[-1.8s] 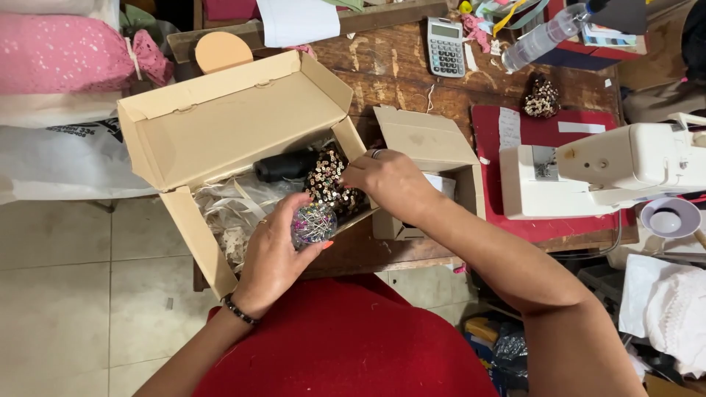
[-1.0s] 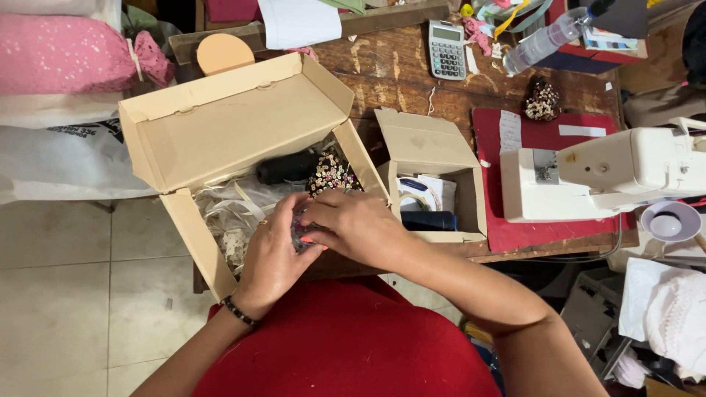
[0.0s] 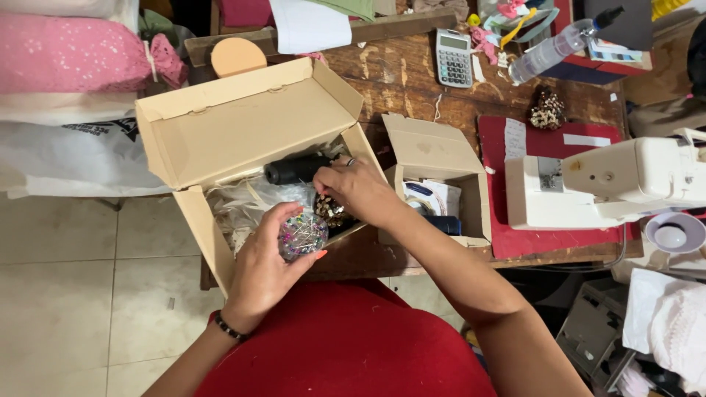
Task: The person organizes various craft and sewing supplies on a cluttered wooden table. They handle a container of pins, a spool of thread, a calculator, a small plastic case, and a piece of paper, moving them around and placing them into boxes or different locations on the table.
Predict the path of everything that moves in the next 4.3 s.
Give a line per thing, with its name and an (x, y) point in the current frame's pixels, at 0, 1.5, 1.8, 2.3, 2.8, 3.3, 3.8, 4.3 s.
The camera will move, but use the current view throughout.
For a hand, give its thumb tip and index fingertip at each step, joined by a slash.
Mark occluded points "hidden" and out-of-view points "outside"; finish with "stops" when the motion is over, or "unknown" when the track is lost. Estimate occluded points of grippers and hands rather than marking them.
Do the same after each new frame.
right hand: (326, 190)/(325, 190) (345, 181)/(342, 174) (357, 197)/(360, 193) (317, 237)/(312, 228) (314, 229)/(312, 222) (310, 232)/(311, 223) (342, 185)/(338, 179) (343, 196)/(343, 190)

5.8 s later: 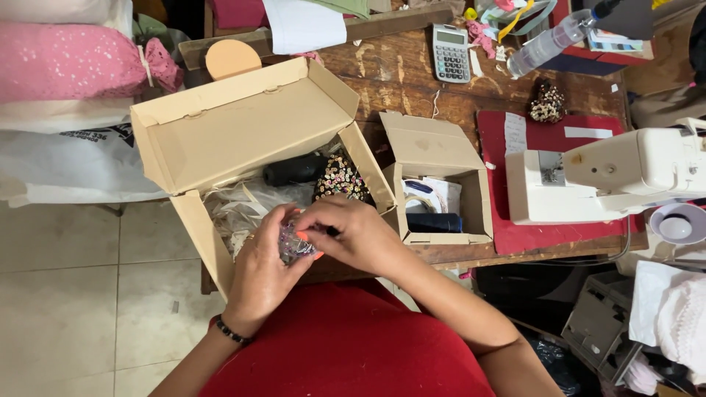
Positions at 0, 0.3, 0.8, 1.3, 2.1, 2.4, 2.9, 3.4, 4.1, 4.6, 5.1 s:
right hand: (305, 236)/(296, 231) (308, 240)/(308, 231) (309, 238)/(306, 228) (320, 228)/(319, 221) (363, 168)/(349, 164) (350, 179)/(331, 178) (346, 193)/(347, 174) (309, 237)/(306, 228) (307, 241)/(304, 237) (339, 173)/(338, 165) (328, 187)/(327, 178)

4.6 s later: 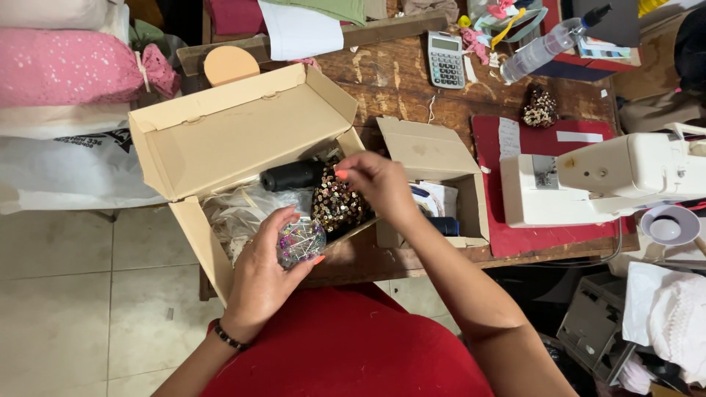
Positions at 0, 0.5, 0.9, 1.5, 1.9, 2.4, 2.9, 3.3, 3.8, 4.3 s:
small round clear container of pins: (300, 243) (291, 239) (333, 233) (381, 228) (380, 226) (388, 230) (391, 231) (402, 216) hidden hidden
metal scissors: hidden hidden hidden (533, 212) (533, 212) (533, 212) (533, 212) (533, 212) (533, 212) (468, 190)
left hand: (315, 259)/(289, 204) (313, 261)/(282, 203) (348, 281)/(325, 193) (382, 254)/(388, 205) (391, 248)/(398, 203) (393, 253)/(401, 212) (384, 232)/(383, 210) (408, 213)/(406, 199) (403, 201)/(407, 193) (405, 214)/(403, 196)
right hand: (338, 175)/(338, 167) (328, 189)/(327, 180) (350, 224)/(334, 207) (390, 225)/(378, 208) (401, 220)/(376, 211) (391, 236)/(389, 206) (403, 240)/(401, 217) (433, 241)/(437, 221) (429, 248)/(441, 221) (419, 228)/(432, 214)

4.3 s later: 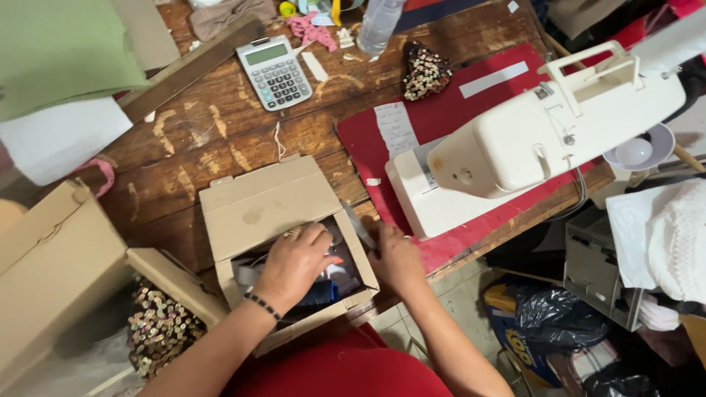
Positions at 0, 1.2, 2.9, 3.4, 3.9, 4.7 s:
small cardboard box with handwritten lid: (287, 248) (287, 248) (286, 303) (280, 299) (273, 294) (248, 290)
small dark sequined pouch: (425, 72) (425, 72) (425, 72) (425, 72) (425, 72) (403, 52)
metal scissors: (367, 238) (271, 321) hidden hidden hidden hidden
left hand: (337, 259)/(327, 239) outside (241, 311)/(228, 328) unknown
right hand: (368, 256)/(378, 233) (368, 275)/(350, 265) (283, 159)/(286, 157) (240, 125)/(257, 77) (376, 78)/(414, 73) (415, 65)/(414, 68)

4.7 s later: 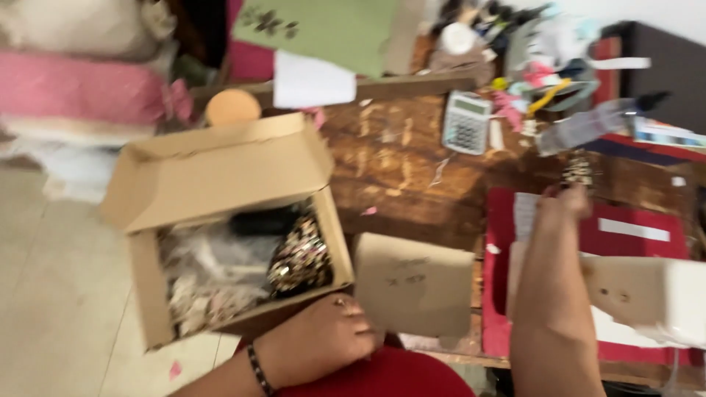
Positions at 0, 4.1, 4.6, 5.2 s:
large tan shoebox with jaguar logo: (232, 226) (621, 2) (580, 65) (693, 78)
black leather folder with papers: (667, 79) outside outside (646, 105)
left hand: (370, 348)/(359, 351) outside (575, 7)/outside (702, 117)/outside
right hand: (575, 185)/(573, 187) outside unknown

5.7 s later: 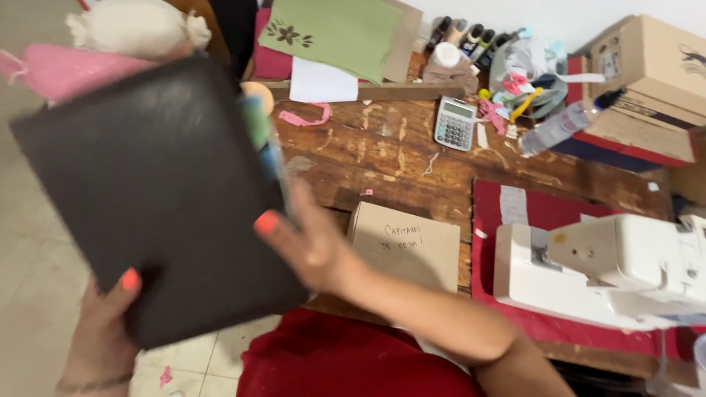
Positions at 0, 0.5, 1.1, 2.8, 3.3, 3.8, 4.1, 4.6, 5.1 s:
small cardboard box with handwritten lid: (406, 248) (406, 248) (480, 278) (481, 264) (449, 270) (649, 224) (608, 61) outside outside
black leather folder with papers: (160, 204) (230, 264) (241, 264) (241, 264) (241, 264) hidden hidden hidden hidden
left hand: (144, 273)/(142, 230) (210, 279)/(193, 253) (356, 315)/(394, 304) unknown
right hand: (264, 220)/(282, 170) (455, 298)/(470, 274) (452, 346)/(458, 308) (442, 327)/(430, 307) (462, 301)/(458, 291) (564, 239)/(570, 200) (580, 109)/(586, 89) outside outside

